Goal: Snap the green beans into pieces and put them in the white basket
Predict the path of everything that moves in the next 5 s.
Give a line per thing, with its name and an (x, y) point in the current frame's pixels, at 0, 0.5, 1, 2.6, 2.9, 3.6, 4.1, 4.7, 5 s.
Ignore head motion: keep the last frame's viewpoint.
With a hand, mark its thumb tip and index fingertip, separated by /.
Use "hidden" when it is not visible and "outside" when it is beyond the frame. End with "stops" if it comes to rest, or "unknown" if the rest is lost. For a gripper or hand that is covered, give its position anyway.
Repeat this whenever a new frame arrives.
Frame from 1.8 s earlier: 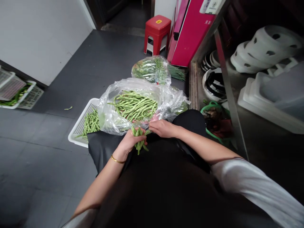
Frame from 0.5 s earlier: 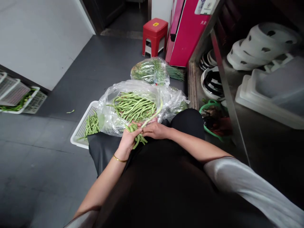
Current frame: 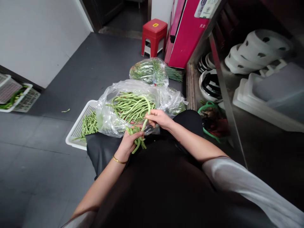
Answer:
bunch of green bean pieces: (137, 139) (135, 132) (136, 137) (62, 117) hidden hidden hidden hidden hidden
long green bean: (149, 113) (147, 128) (146, 119) hidden hidden hidden hidden hidden hidden
long green bean: hidden hidden hidden hidden hidden (137, 119) (126, 120) (131, 103) (140, 111)
left hand: (143, 132)/(142, 128) (137, 123)/(136, 125) (143, 134)/(142, 130) (73, 115)/(65, 112) unknown
right hand: (146, 117)/(147, 119) (142, 130)/(142, 129) (141, 129)/(141, 129) (153, 138)/(153, 139) (146, 118)/(147, 119) (139, 129)/(142, 128) (135, 127)/(139, 129) (140, 143)/(147, 145) (143, 120)/(143, 120)

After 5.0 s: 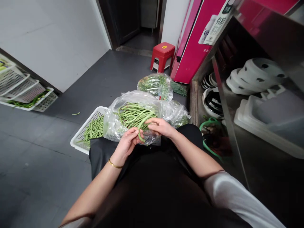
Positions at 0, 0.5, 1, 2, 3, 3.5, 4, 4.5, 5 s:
long green bean: (143, 122) (143, 137) (139, 153) hidden hidden hidden hidden hidden hidden
bunch of green bean pieces: hidden hidden hidden (134, 136) (132, 140) (129, 147) (131, 144) (138, 147) (134, 147)
long green bean: hidden hidden hidden hidden (140, 141) (137, 137) (142, 130) (146, 142) hidden
left hand: (140, 130)/(141, 132) (137, 134)/(138, 137) (142, 156)/(141, 156) (139, 134)/(141, 139) (138, 135)/(141, 137) (141, 143)/(147, 143) (134, 130)/(140, 138) (147, 139)/(146, 141) (141, 148)/(141, 148)
right hand: (144, 131)/(145, 131) (140, 148)/(143, 150) (144, 154)/(150, 159) (142, 129)/(143, 129) (148, 149)/(151, 151) (149, 137)/(148, 138) (151, 129)/(150, 131) (146, 143)/(145, 141) (147, 148)/(150, 155)

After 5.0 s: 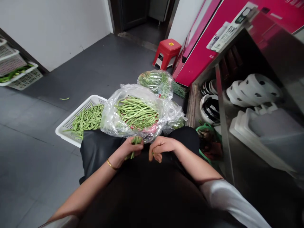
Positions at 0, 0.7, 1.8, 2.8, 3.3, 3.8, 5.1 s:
bunch of green bean pieces: (135, 145) (137, 135) (135, 144) (130, 139) (139, 137) (138, 142) (137, 153)
long green bean: hidden (156, 126) (146, 138) hidden hidden hidden hidden
long green bean: hidden hidden hidden (138, 128) (148, 132) (147, 132) (142, 153)
left hand: (143, 147)/(142, 146) (146, 130)/(146, 130) (141, 135)/(140, 140) (137, 132)/(137, 135) (143, 127)/(144, 129) (147, 143)/(146, 141) (141, 160)/(145, 154)
right hand: (150, 148)/(150, 154) (152, 141)/(152, 142) (149, 138)/(151, 137) (140, 125)/(140, 121) (150, 133)/(148, 132) (146, 145)/(145, 145) (143, 155)/(148, 159)

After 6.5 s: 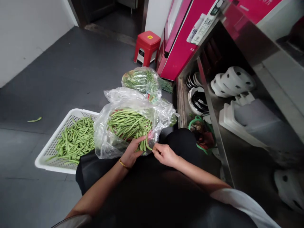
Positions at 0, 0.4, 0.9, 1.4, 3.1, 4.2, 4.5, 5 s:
bunch of green bean pieces: (142, 143) (144, 151) (145, 155) (150, 168) hidden hidden hidden hidden
long green bean: (148, 144) (149, 133) (151, 141) (168, 165) hidden hidden hidden hidden
long green bean: hidden hidden hidden hidden hidden hidden (146, 141) (153, 152)
left hand: (148, 136)/(149, 135) (151, 149)/(150, 146) (152, 150)/(149, 148) (156, 172)/(150, 163) (54, 130)/(56, 132) (143, 153)/(146, 155) (142, 137)/(145, 138) (154, 159)/(155, 154)
right hand: (153, 151)/(156, 155) (153, 137)/(151, 138) (148, 146)/(148, 146) (169, 173)/(168, 172) (153, 164)/(156, 164) (134, 134)/(132, 132) (155, 145)/(153, 144) (157, 141)/(158, 144)

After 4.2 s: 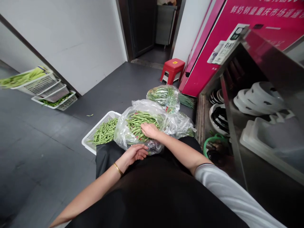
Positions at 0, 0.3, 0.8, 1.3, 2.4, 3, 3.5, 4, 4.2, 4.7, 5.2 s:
long green bean: hidden (149, 135) (151, 143) (151, 141) (145, 142) hidden hidden hidden hidden hidden hidden
bunch of green bean pieces: hidden hidden hidden hidden hidden (144, 156) (136, 149) (145, 145) (143, 145) (140, 151) (140, 149)
long green bean: hidden hidden hidden hidden hidden hidden hidden (147, 137) (143, 134) (149, 135) (149, 143)
left hand: (146, 144)/(148, 148) (147, 131)/(149, 133) (150, 147)/(153, 146) (149, 145)/(153, 147) (145, 144)/(142, 145) (147, 157)/(147, 156) (144, 148)/(144, 149) (150, 136)/(152, 136) (148, 137)/(148, 135) (146, 144)/(150, 146) (146, 142)/(147, 144)
right hand: (143, 129)/(142, 128) (154, 138)/(154, 139) (156, 134)/(157, 139) (156, 130)/(157, 133) (149, 142)/(151, 141) (153, 149)/(156, 156) (153, 124)/(154, 124) (156, 142)/(153, 141) (154, 145)/(154, 147) (153, 146)/(152, 148) (149, 140)/(149, 142)

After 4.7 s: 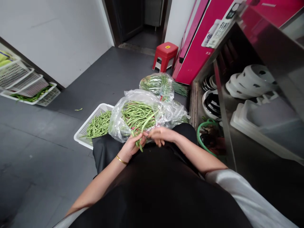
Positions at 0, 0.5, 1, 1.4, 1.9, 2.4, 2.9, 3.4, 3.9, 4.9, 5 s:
bunch of green bean pieces: (138, 141) (138, 139) (138, 137) (134, 134) (140, 144) (134, 136) (138, 135) (138, 141) (134, 135) (130, 136) (131, 137)
long green bean: (146, 124) (147, 132) (143, 133) (138, 148) hidden hidden hidden hidden hidden hidden hidden
left hand: (143, 134)/(148, 135) (143, 132)/(144, 134) (144, 130)/(143, 134) (137, 127)/(137, 131) (148, 145)/(146, 141) (142, 137)/(141, 134) (142, 128)/(145, 128) (146, 140)/(147, 138) (141, 133)/(139, 132) (135, 134)/(134, 132) (135, 134)/(135, 133)
right hand: (151, 134)/(150, 136) (146, 129)/(146, 132) (146, 132)/(145, 133) (143, 149)/(140, 146) (146, 143)/(149, 148) (147, 125)/(150, 124) (150, 129)/(148, 131) (148, 133)/(147, 132) (143, 135)/(145, 136) (140, 127)/(139, 127) (137, 127)/(136, 127)

